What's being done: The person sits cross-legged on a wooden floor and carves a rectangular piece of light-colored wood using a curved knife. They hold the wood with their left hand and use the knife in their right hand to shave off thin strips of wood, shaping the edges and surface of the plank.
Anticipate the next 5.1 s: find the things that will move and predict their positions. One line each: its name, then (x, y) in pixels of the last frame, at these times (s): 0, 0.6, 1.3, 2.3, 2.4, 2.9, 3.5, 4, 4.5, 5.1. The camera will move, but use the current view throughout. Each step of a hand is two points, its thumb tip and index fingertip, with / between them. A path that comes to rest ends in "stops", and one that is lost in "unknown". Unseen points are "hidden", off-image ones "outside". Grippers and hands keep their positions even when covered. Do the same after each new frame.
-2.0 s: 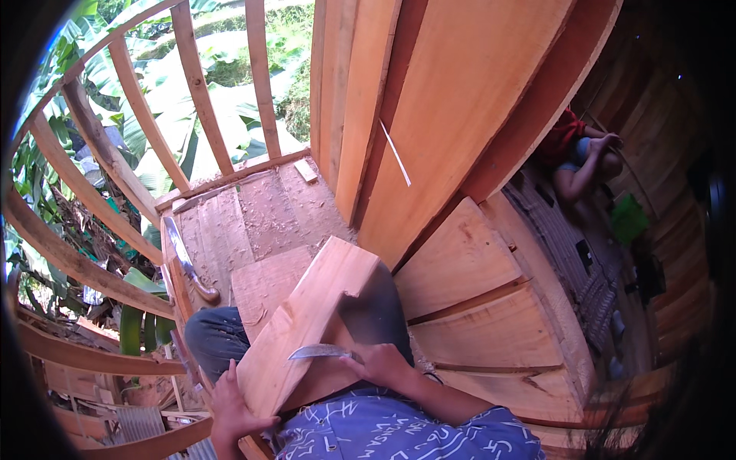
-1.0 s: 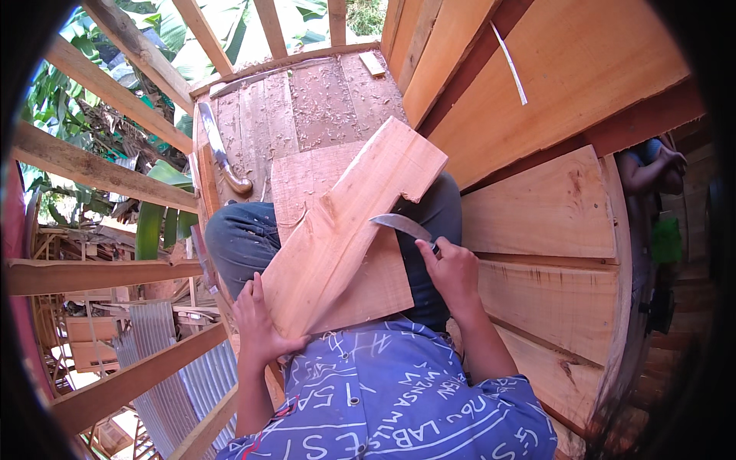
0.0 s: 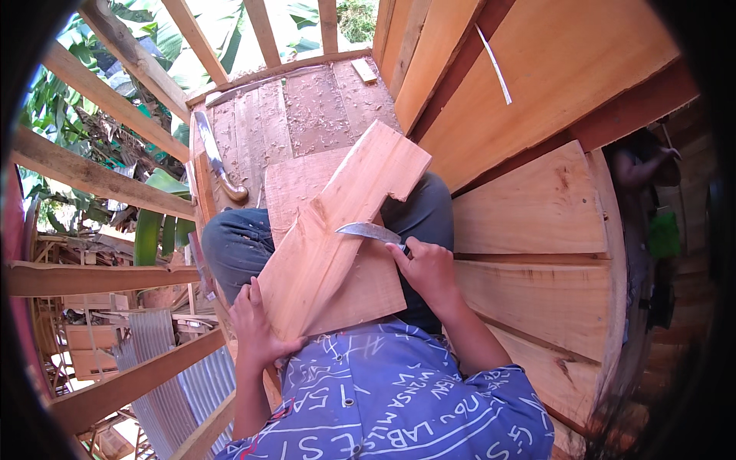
curved carving knife: (378, 233) (368, 250) (363, 256) (386, 237) (380, 241) (375, 250) (336, 260) (344, 225) (334, 237) (338, 227)
notched light wooden plank: (336, 228) (340, 228) (339, 228) (337, 229) (337, 225) (338, 227) (312, 219) (307, 206) (309, 205) (310, 213)
left hand: (304, 341)/(251, 278) (304, 340)/(251, 279) (304, 340)/(250, 278) (302, 344)/(244, 282) (301, 345)/(243, 283) (301, 348)/(240, 285) (293, 353)/(221, 302) (302, 342)/(240, 301) stops
right hand: (386, 256)/(409, 261) (377, 266)/(402, 269) (382, 279)/(387, 268) (407, 278)/(400, 262) (405, 280)/(397, 265) (406, 282)/(398, 267) (372, 288)/(365, 271) (371, 259)/(363, 240) (370, 254)/(361, 236) (370, 253)/(361, 242)

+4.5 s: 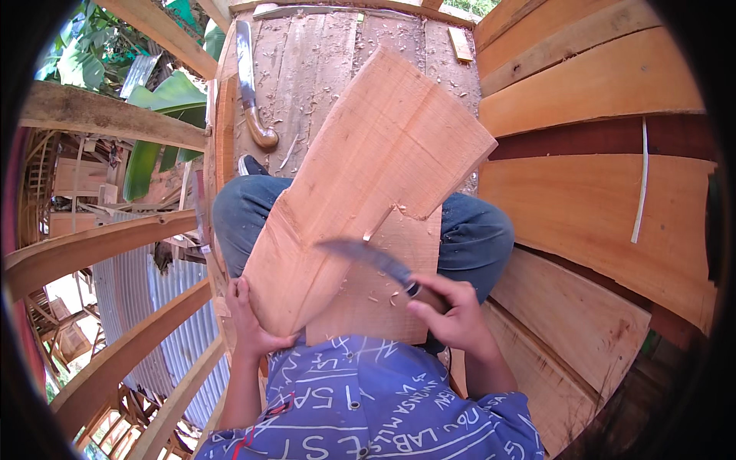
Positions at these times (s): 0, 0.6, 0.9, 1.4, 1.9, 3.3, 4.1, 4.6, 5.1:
curved carving knife: (383, 263) (392, 254) (381, 230) (369, 250) (373, 249) (349, 307) (355, 298) (378, 281) (462, 261)
notched light wooden plank: (351, 186) (348, 193) (329, 187) (326, 196) (327, 194) (325, 200) (323, 199) (336, 201) (329, 200)
right hand: (420, 301)/(415, 274) (421, 302)/(413, 280) (409, 272)/(393, 267) (382, 290)/(383, 281) (384, 292)/(384, 281) (377, 321)/(368, 303) (394, 299)/(385, 297) (406, 309)/(398, 313) (458, 289)/(464, 286)

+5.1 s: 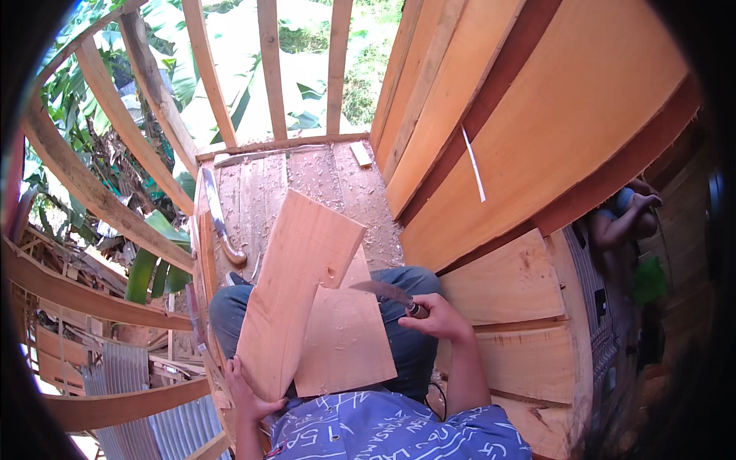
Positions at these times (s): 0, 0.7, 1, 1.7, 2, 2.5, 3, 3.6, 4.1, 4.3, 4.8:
curved carving knife: (391, 293) (360, 221) (358, 228) (328, 320) (313, 329) (322, 295) (315, 318) (461, 298) (310, 343) (326, 305) (309, 337)
notched light wooden plank: (292, 289) (270, 284) (274, 284) (289, 283) (288, 283) (280, 286) (276, 283) stops
right hand: (396, 314)/(404, 313) (346, 252)/(358, 251) (353, 259)/(364, 259) (345, 336)/(353, 335) (332, 339)/(338, 334) (337, 321)/(340, 315) (335, 327)/(338, 321) (450, 318)/(431, 325) (329, 361)/(330, 352) (335, 341)/(333, 330) (332, 349)/(328, 347)

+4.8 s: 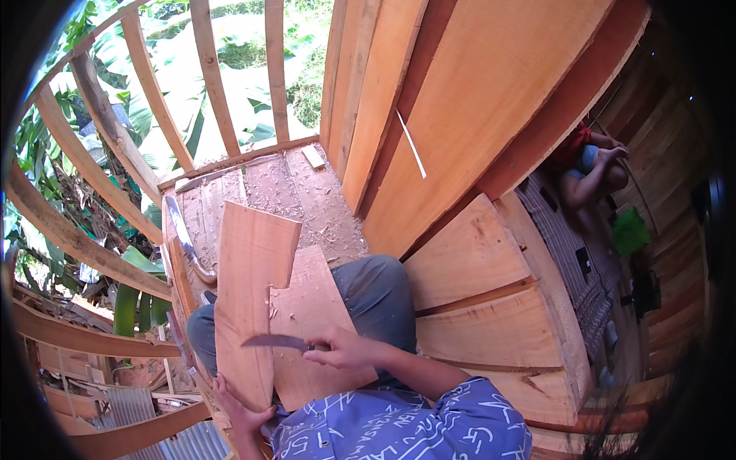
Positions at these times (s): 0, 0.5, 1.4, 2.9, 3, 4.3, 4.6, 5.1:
curved carving knife: (284, 342) (288, 313) (289, 312) (296, 292) (296, 293) (294, 297) (294, 294) (275, 347)
right hand: (308, 349)/(304, 349) (308, 341)/(304, 340) (310, 342)/(308, 340) (317, 319)/(313, 318) (316, 321)/(312, 320) (310, 321)/(308, 313) (311, 319)/(308, 313) (305, 345)/(297, 339)

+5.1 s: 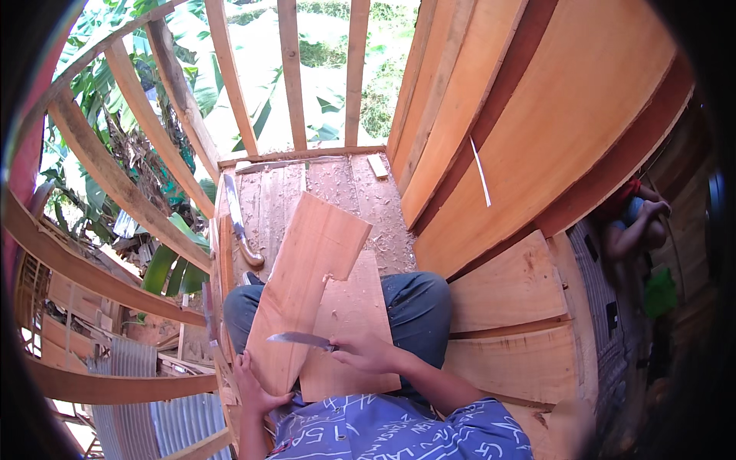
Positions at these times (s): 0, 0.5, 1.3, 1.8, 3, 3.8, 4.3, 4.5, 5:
curved carving knife: (308, 339) (332, 292) (343, 287) (335, 288) (336, 307) (325, 317) (344, 286) (341, 294) (345, 290)
right hand: (339, 343)/(332, 336) (347, 320)/(349, 308) (352, 311)/(357, 300) (342, 320)/(343, 308) (341, 330)/(348, 340) (341, 331)/(350, 342) (356, 302)/(368, 310) (352, 310)/(366, 317) (356, 303)/(373, 312)

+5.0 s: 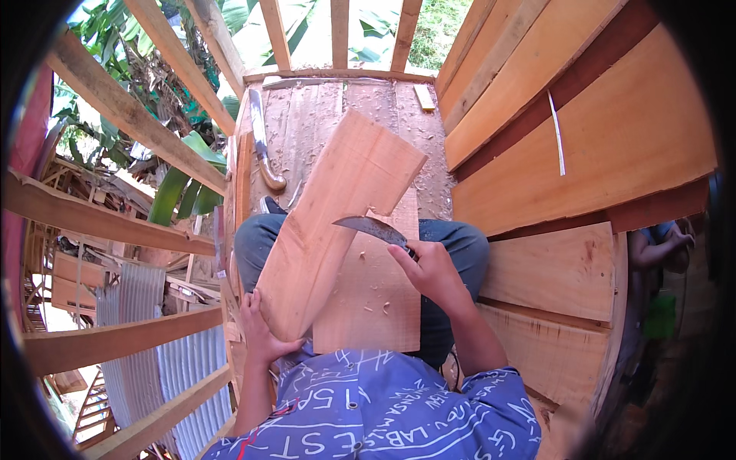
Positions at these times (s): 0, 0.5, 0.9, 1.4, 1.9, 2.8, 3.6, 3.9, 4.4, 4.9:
curved carving knife: (381, 231) (389, 222) (385, 229) (381, 228) (346, 281) (364, 219) (364, 204) (372, 195) (379, 188) (372, 197)
notched light wooden plank: (329, 221) (335, 223) (335, 227) (337, 223) (332, 220) (307, 215) (315, 211) stops
right hand: (392, 250)/(407, 260) (394, 242)/(410, 258) (392, 247)/(411, 260) (391, 242)/(410, 252) (359, 290)/(375, 291) (364, 236)/(396, 242) (366, 214)/(398, 217) (373, 205)/(404, 209) (378, 198)/(403, 207) (377, 218)/(400, 227)

